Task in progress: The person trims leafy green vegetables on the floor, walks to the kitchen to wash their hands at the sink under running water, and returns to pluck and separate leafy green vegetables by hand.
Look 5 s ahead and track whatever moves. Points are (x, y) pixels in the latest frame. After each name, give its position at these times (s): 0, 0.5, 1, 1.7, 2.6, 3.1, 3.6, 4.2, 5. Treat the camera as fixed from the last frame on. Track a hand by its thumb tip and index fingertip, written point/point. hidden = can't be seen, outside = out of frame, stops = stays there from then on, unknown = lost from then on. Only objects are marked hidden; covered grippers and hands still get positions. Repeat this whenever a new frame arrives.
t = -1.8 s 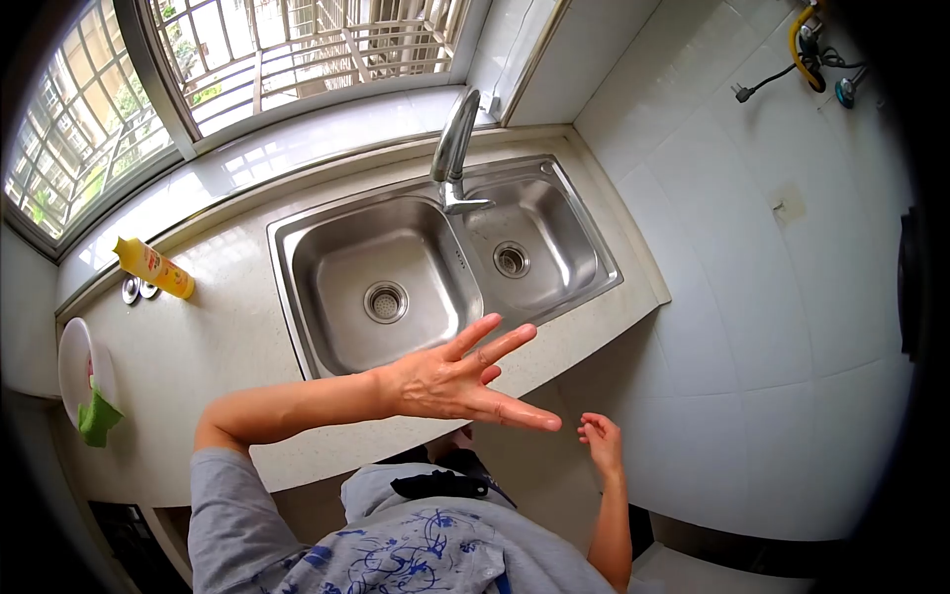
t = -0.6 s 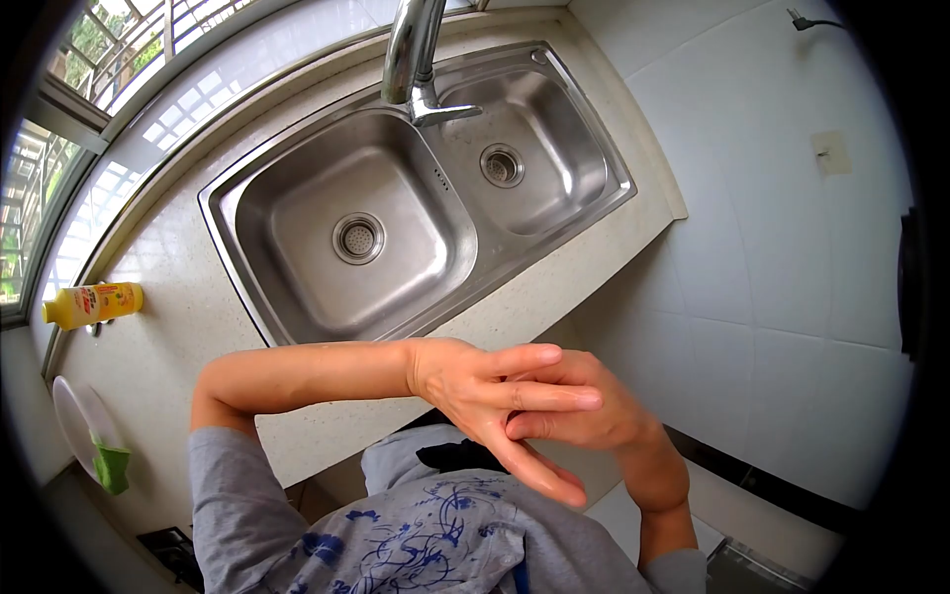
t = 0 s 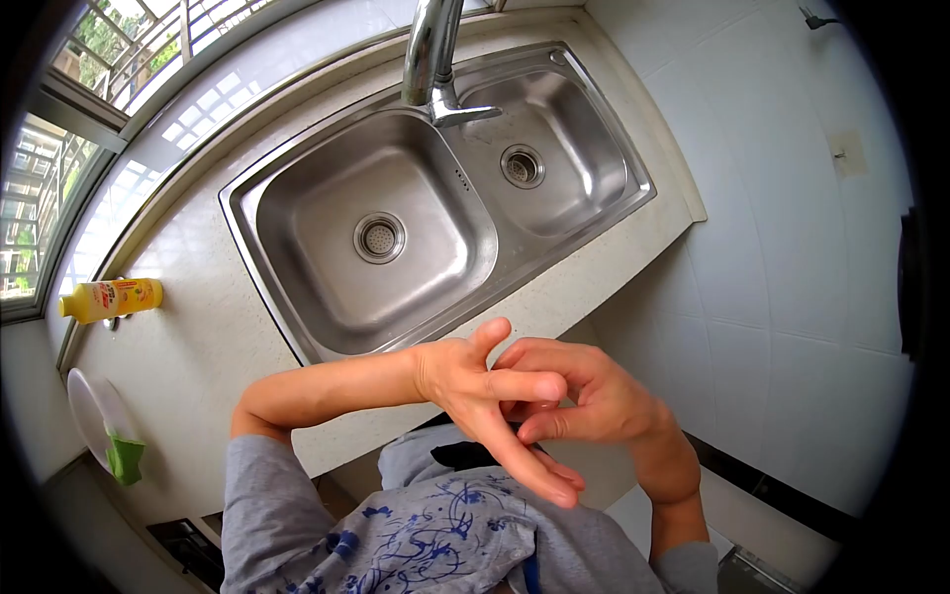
left hand: (557, 450)/(573, 486) (371, 297)/(371, 285) (613, 412)/(592, 414) (672, 470)/(686, 456) (728, 456)/(734, 444) (771, 408)/(774, 400) (735, 364)/(730, 364) (794, 270)/(790, 266) (782, 255)/(783, 257)
right hand: (523, 431)/(507, 400) (517, 295)/(512, 282) (578, 516)/(576, 516) (541, 549)/(537, 549) (688, 500)/(686, 500) (716, 452)/(716, 456) (769, 387)/(770, 388) (787, 336)/(786, 337) (802, 252)/(800, 251)

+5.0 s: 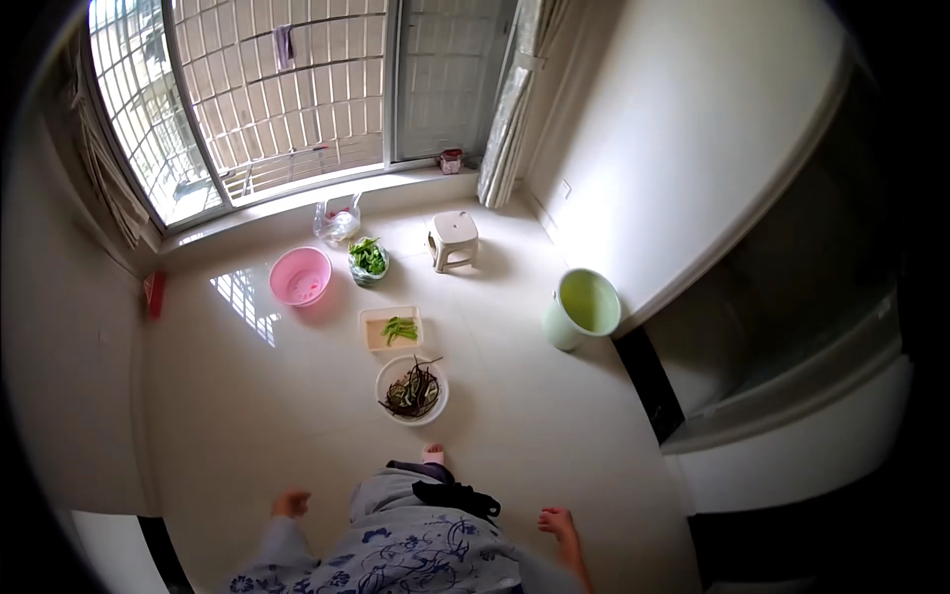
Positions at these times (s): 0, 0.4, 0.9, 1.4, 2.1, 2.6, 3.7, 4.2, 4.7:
leafy green vegetable stalk: hidden hidden hidden hidden hidden (366, 253) (385, 207) stops
left hand: (304, 493)/(301, 497) (411, 295)/(406, 295) (449, 412)/(449, 420) (357, 243)/(351, 249) (370, 208)/(364, 213) (372, 233)/(369, 238) (374, 200)/(370, 202) (372, 221)/(370, 223) (373, 214)/(370, 215)
right hand: (545, 515)/(543, 512) (593, 433)/(591, 435) (566, 250)/(564, 252) (437, 164)/(432, 167) (366, 178)/(365, 182) (379, 242)/(376, 243) (372, 198)/(369, 200) (370, 208)/(368, 213) (376, 211)/(374, 213)

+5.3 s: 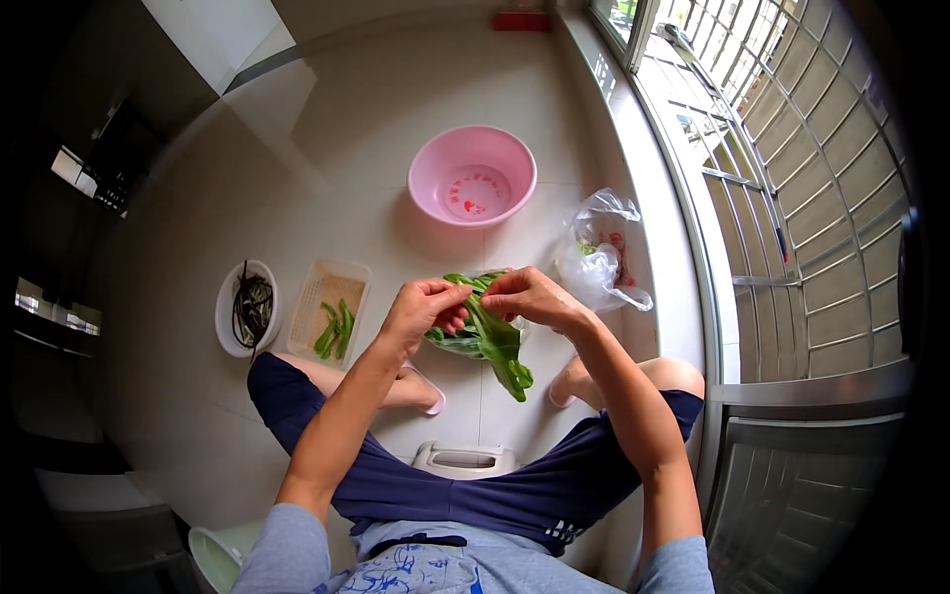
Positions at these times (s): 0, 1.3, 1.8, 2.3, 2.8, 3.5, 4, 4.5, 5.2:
leafy green vegetable stalk: (491, 333) (500, 332) (480, 340) (473, 339) (465, 331) (490, 339) (471, 335) (467, 348) (467, 351)
small bunch of green leaves: hidden hidden hidden hidden hidden hidden (535, 317) (519, 340) (515, 349)
left hand: (466, 288)/(467, 299) (474, 289)/(474, 288) (449, 285)/(449, 289) (461, 283)/(453, 292) (473, 283)/(461, 295) (474, 283)/(470, 289) (436, 273)/(435, 280) (450, 278)/(456, 292) (462, 301)/(463, 302)
right hand: (487, 300)/(488, 306) (503, 290)/(499, 291) (493, 314)/(495, 310) (479, 320)/(478, 315) (469, 308)/(474, 312) (486, 296)/(487, 306) (519, 265)/(510, 278) (468, 317)/(473, 318) (480, 307)/(480, 315)

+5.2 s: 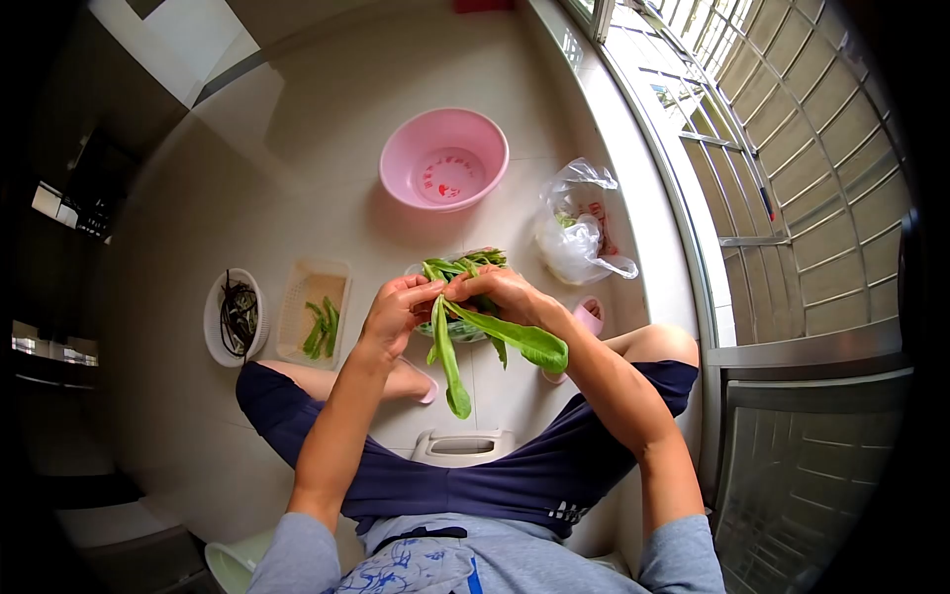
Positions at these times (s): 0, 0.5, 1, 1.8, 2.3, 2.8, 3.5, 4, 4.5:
leafy green vegetable stalk: (445, 336) (439, 329) (431, 329) (436, 318) (446, 327) (431, 334) (290, 252) (253, 257) (354, 230)
small bunch of green leaves: (494, 330) (487, 325) (481, 326) (497, 331) (499, 337) (496, 338) (424, 300) (316, 320) (316, 320)
left hand: (435, 285)/(436, 287) (429, 281)/(438, 281) (422, 285)/(438, 282) (409, 287)/(419, 284) (424, 286)/(432, 282) (415, 288)/(423, 281) (251, 241)/(255, 236) (225, 246)/(227, 246) (325, 200)/(328, 196)
right hand: (453, 289)/(454, 298) (448, 292)/(448, 297) (441, 294)/(440, 300) (432, 301)/(436, 306) (437, 302)/(446, 307) (433, 305)/(444, 309) (395, 254)/(394, 255) (342, 274)/(344, 275) (374, 241)/(384, 248)

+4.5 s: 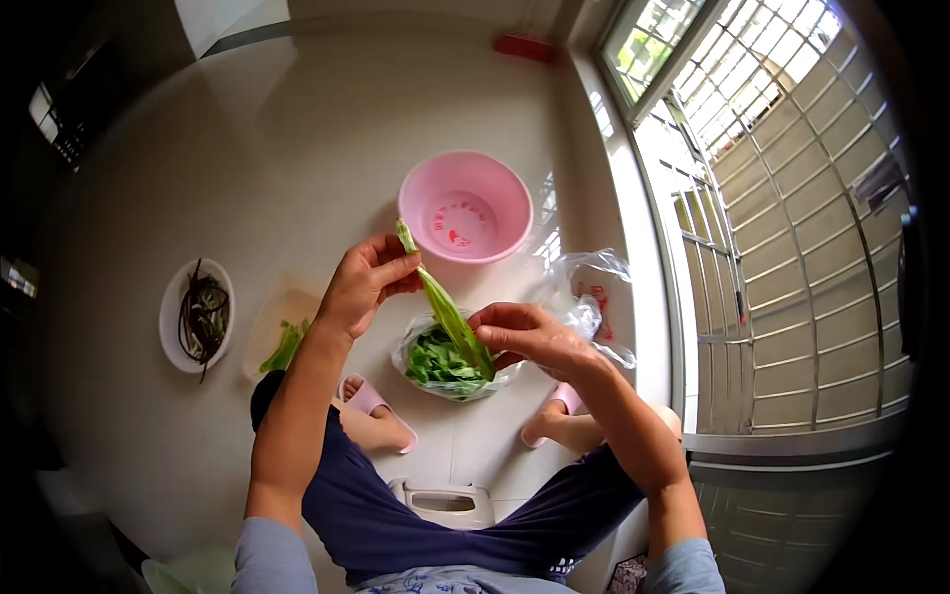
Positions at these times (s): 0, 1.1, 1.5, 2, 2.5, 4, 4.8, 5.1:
leafy green vegetable stalk: (445, 304) (506, 282) (510, 280) (506, 282) (518, 298) (532, 327) stops
left hand: (413, 257)/(414, 251) (500, 253)/(500, 248) (500, 254)/(500, 251) (490, 247)/(490, 242) (508, 265)/(507, 256) (526, 295)/(530, 292) (520, 298)/(528, 291) (518, 292)/(524, 289)
right hand: (482, 331)/(470, 329) (561, 309)/(557, 314) (571, 297)/(568, 300) (582, 285)/(572, 281) (554, 316)/(549, 328) (539, 313)/(531, 322) (539, 301)/(529, 306) (549, 305)/(535, 309)

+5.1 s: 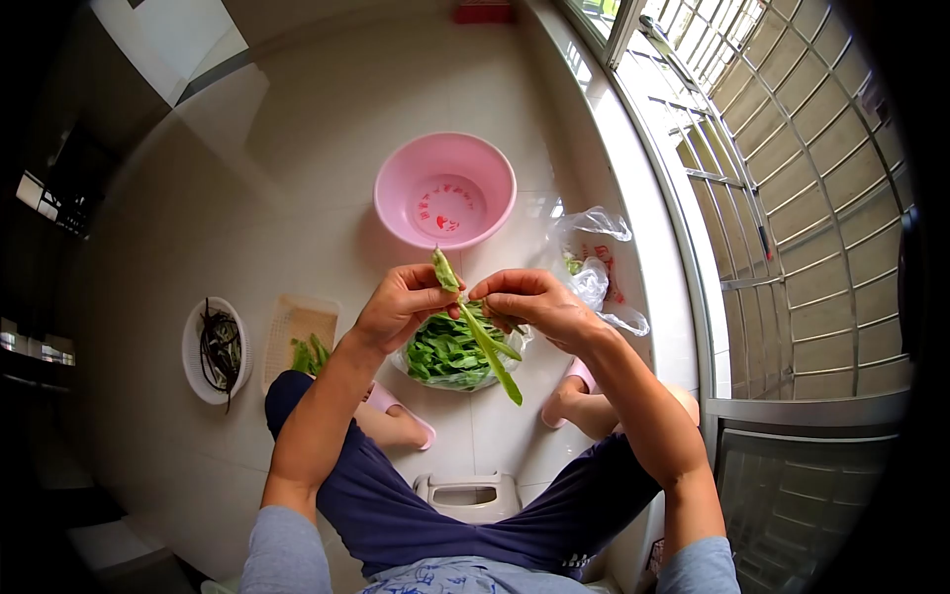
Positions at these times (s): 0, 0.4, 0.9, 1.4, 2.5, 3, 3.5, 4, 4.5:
leafy green vegetable stalk: (471, 319) (473, 322) (479, 315) (473, 324) (475, 323) (452, 308) (341, 315) (250, 318) (207, 303)
single green leaf: hidden hidden hidden hidden hidden (531, 302) (530, 303) (354, 326) hidden
left hand: (450, 290)/(459, 284) (456, 292)/(466, 288) (473, 307)/(469, 298) (471, 315)/(471, 310) (470, 307)/(476, 303) (440, 290)/(445, 284) unknown
right hand: (488, 298)/(478, 303) (475, 315)/(476, 320) (480, 299)/(482, 309) (474, 323)/(484, 323) (479, 311)/(478, 320) (533, 258)/(532, 279) (520, 263)/(532, 290) (337, 298)/(347, 312) (294, 340)/(287, 333)

